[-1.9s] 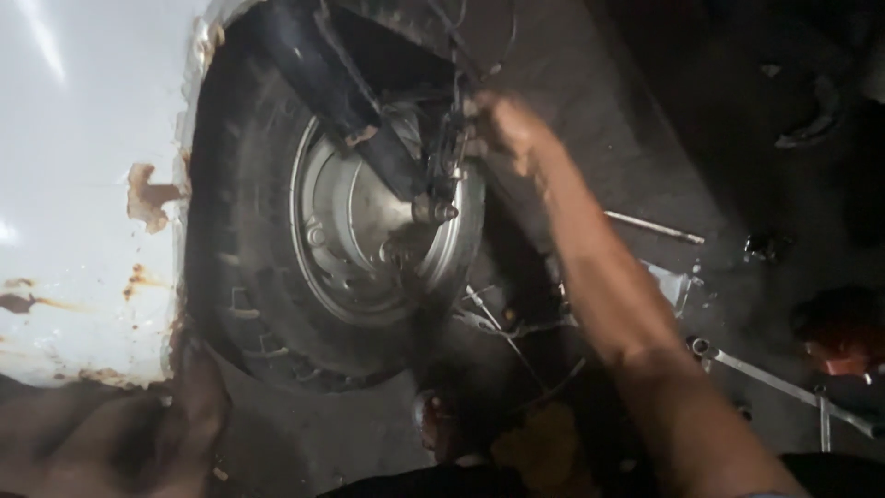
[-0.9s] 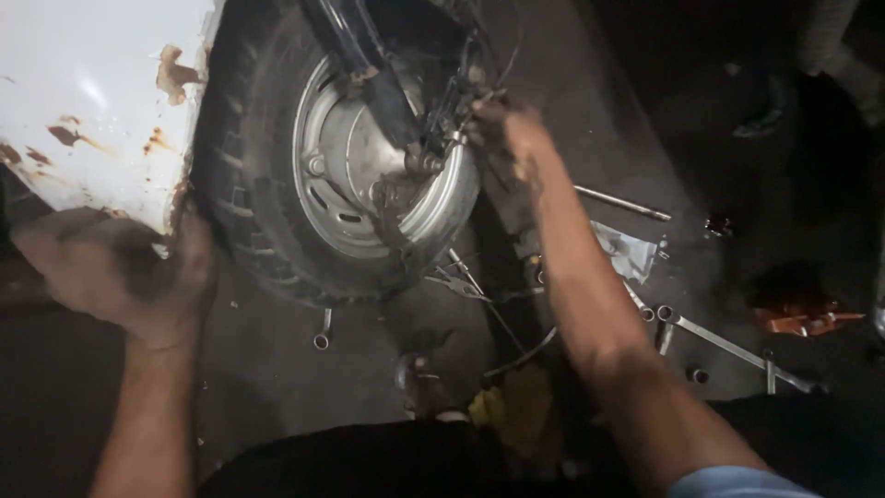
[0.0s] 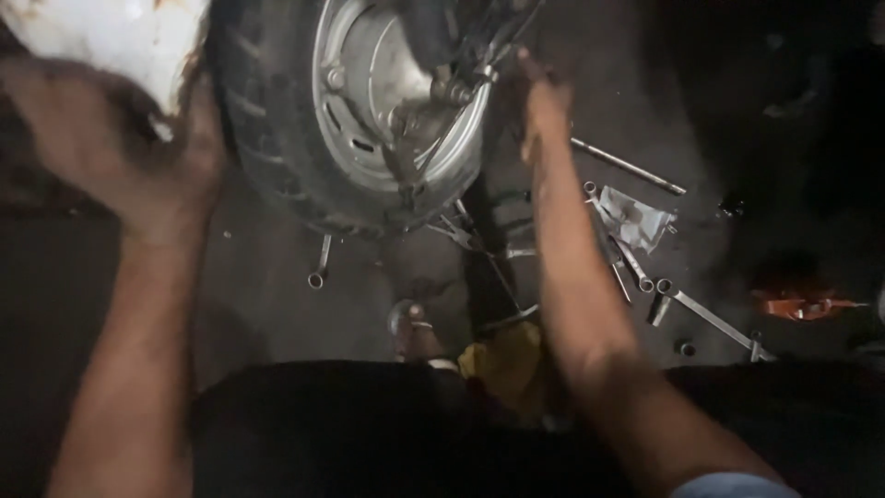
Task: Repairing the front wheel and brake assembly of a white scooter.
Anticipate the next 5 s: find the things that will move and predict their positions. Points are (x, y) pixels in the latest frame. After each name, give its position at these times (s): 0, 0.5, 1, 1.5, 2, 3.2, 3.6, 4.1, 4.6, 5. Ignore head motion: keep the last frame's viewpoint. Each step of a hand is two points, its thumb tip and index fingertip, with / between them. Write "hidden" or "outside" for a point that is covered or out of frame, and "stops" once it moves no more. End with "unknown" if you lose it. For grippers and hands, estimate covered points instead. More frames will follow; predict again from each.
thin brake cable with threaded rod end: (467, 105) (470, 102) (469, 111) (457, 88) (459, 94) (455, 105) (446, 103) (444, 123) (444, 115) (464, 118)
metal drum brake lever arm: (404, 155) (404, 155) (404, 155) (396, 134) (403, 130) (398, 150) (396, 139) (402, 148) (395, 154) (429, 140)
left hand: (182, 91)/(129, 79) (200, 80)/(152, 42) (439, 234)/(414, 201) (439, 202)/(422, 184) (422, 185)/(411, 180) (416, 191)/(408, 178) (412, 181)/(390, 164) (414, 184)/(403, 169) (428, 189)/(410, 170) (444, 184)/(428, 168)
right hand: (497, 64)/(498, 65) (447, 126)/(448, 124) (445, 127)/(446, 118) (433, 115)/(433, 110) (444, 117)/(441, 114) (434, 128)/(432, 129) (443, 175)/(438, 162) (431, 183)/(430, 169) (435, 193)/(433, 176) (456, 179)/(454, 164)

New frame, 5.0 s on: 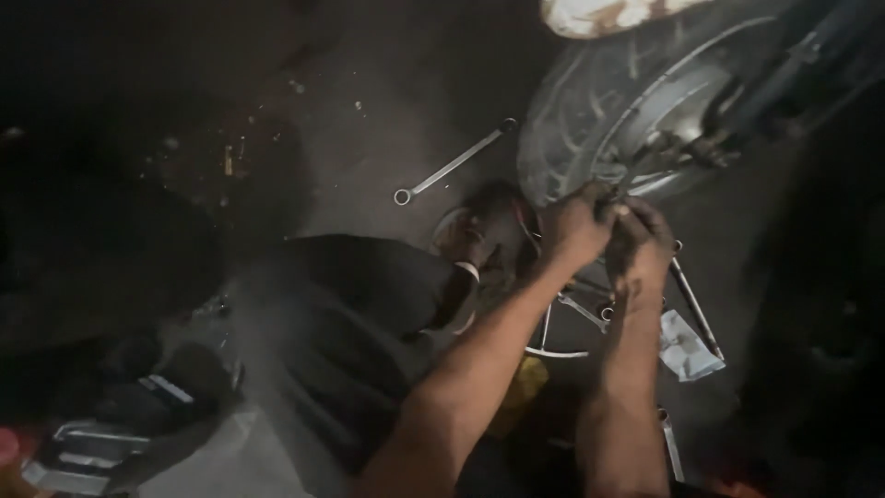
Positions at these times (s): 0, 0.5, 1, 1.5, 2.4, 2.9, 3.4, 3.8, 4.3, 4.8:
thin brake cable with threaded rod end: (661, 176) (655, 174) (663, 178) (660, 177) (648, 173) (637, 183) (630, 181) (633, 185) (636, 176) (645, 178)
metal drum brake lever arm: (635, 169) (619, 164) (608, 170) (607, 171) (599, 174) (589, 177) (594, 180) (599, 186) (602, 184) (618, 186)
left hand: (611, 205)/(603, 187) (612, 203)/(604, 186) (603, 213)/(593, 193) (603, 212)/(595, 192) (610, 213)/(593, 193) (599, 214)/(588, 195) (600, 214)/(584, 196) (600, 215)/(588, 198) (604, 209)/(595, 194) (605, 210)/(594, 192)
right hand: (616, 210)/(621, 199) (615, 207)/(618, 197) (638, 182)/(629, 179) (631, 185)/(631, 182) (687, 175)/(672, 174) (719, 150)/(710, 141) (699, 154)/(690, 148) (644, 172)/(638, 172) (626, 180)/(621, 177) (636, 181)/(628, 179)

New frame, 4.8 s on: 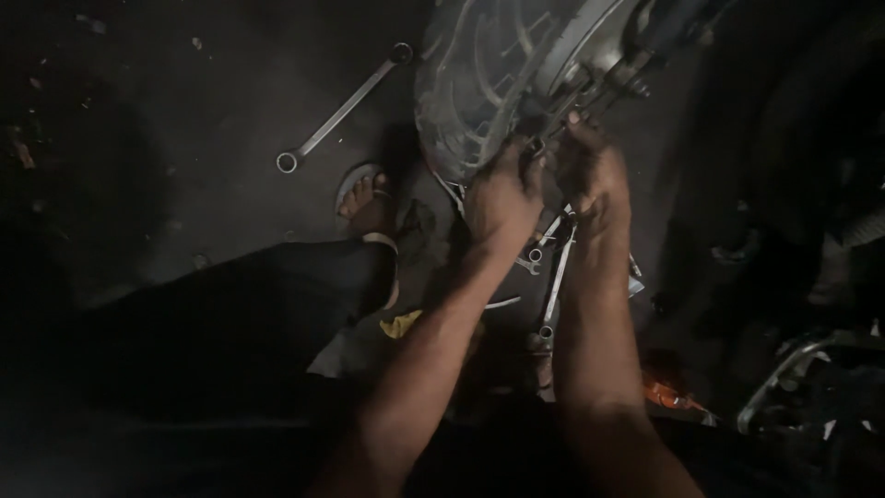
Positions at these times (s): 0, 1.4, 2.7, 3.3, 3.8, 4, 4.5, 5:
left hand: (539, 156)/(525, 133) (538, 166)/(519, 137) (549, 162)/(531, 130) (555, 158)/(537, 136) (546, 152)/(529, 129) (543, 154)/(526, 133) (554, 144)/(530, 130) (559, 140)/(530, 126)
right hand: (571, 113)/(561, 109) (568, 119)/(558, 121) (572, 121)/(566, 118) (575, 121)/(570, 114) (532, 142)/(620, 62) (530, 139)/(611, 60) (562, 117)/(595, 83) (604, 72)/(590, 62)

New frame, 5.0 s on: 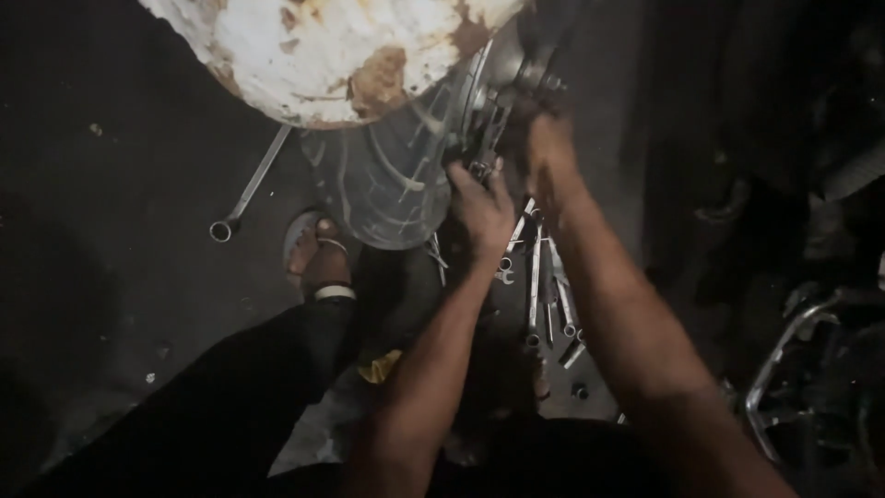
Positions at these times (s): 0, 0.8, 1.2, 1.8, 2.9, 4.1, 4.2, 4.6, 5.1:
thin brake cable with threaded rod end: (503, 122) (488, 129) (483, 139) (493, 125) (519, 115) (504, 125) (504, 123) (503, 115) (498, 120)
metal drum brake lever arm: (484, 136) (465, 147) (456, 152) (466, 141) (492, 133) (485, 135) (485, 132) (482, 128) (477, 136)
left hand: (493, 171)/(462, 162) (483, 175)/(452, 170) (486, 174)/(444, 167) (491, 166)/(447, 159) (501, 167)/(470, 154) (499, 164)/(463, 152) (500, 166)/(463, 156) (494, 162)/(460, 153) (492, 157)/(456, 154)
right hand: (516, 101)/(501, 92) (547, 65)/(538, 59) (531, 60)/(524, 51) (539, 67)/(563, 33) (497, 177)/(528, 97) (524, 130)/(523, 117) (519, 113)/(515, 101) (517, 104)/(508, 92) (502, 100)/(491, 86)

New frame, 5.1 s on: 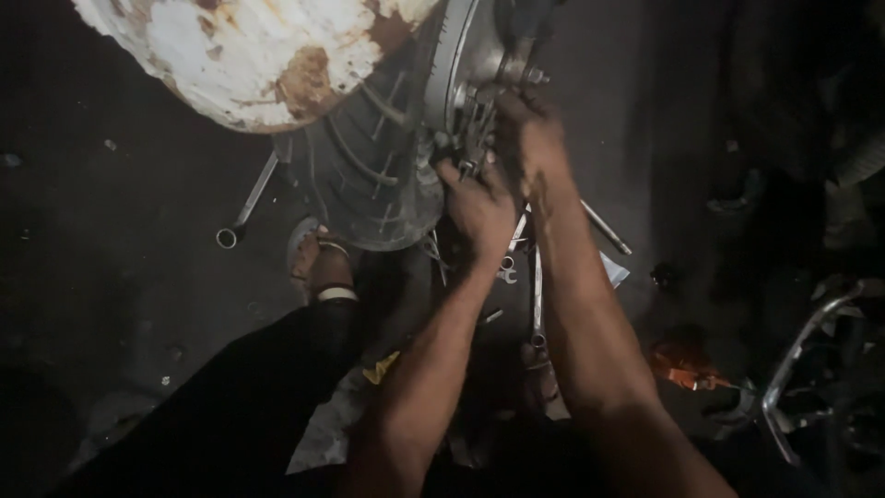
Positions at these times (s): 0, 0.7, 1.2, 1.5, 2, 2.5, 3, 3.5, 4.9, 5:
thin brake cable with threaded rod end: (494, 118) (491, 116) (491, 116) (493, 119) (495, 119) (475, 124) (473, 107) (466, 73) (484, 145) (481, 142)
metal drum brake lever arm: (473, 136) (472, 135) (470, 137) (471, 137) (462, 131) (435, 137) (441, 124) (452, 101) (444, 135) (441, 128)
left hand: (489, 157)/(453, 155) (489, 160)/(454, 152) (487, 165)/(453, 156) (485, 166)/(453, 156) (482, 166)/(441, 149) (481, 161)/(436, 151) (475, 152)/(428, 141) (474, 147)/(439, 124) (465, 181)/(415, 154) (462, 180)/(416, 154)
right hand: (496, 97)/(485, 82) (491, 113)/(485, 110) (497, 104)/(500, 91) (499, 102)/(515, 77) (514, 84)/(495, 81) (492, 91)/(480, 77) (483, 84)/(469, 77) (490, 127)/(493, 75) (493, 111)/(478, 121) (492, 111)/(477, 116)

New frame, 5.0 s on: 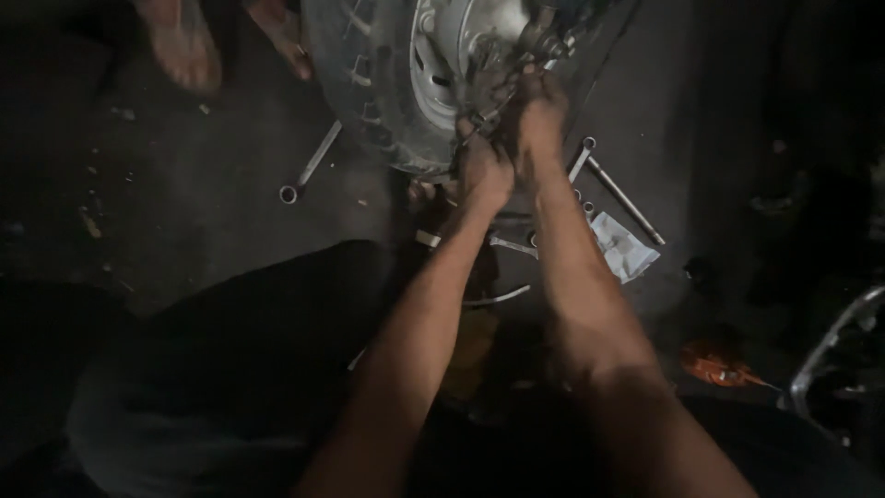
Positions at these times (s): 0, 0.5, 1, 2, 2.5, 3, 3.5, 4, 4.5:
thin brake cable with threaded rod end: (516, 91) (504, 92) (496, 84) stops
metal drum brake lever arm: (484, 90) (479, 95) (475, 88) (472, 86) (470, 85) (475, 78) (462, 79) (479, 76) (474, 73)
left hand: (499, 140)/(460, 114) (491, 146)/(450, 114) (490, 139)/(453, 109) (457, 128)/(466, 131) (460, 125)/(462, 137) (466, 127)/(477, 133) (441, 131)/(435, 114) (454, 151)/(443, 133) (434, 127)/(439, 120)
right hand: (529, 66)/(516, 72) (517, 73)/(566, 44) (473, 128)/(504, 54) (467, 135)/(508, 54) (464, 130)/(501, 56) (465, 124)/(502, 51) (461, 122)/(502, 43) (479, 119)/(532, 38) (475, 122)/(548, 34)

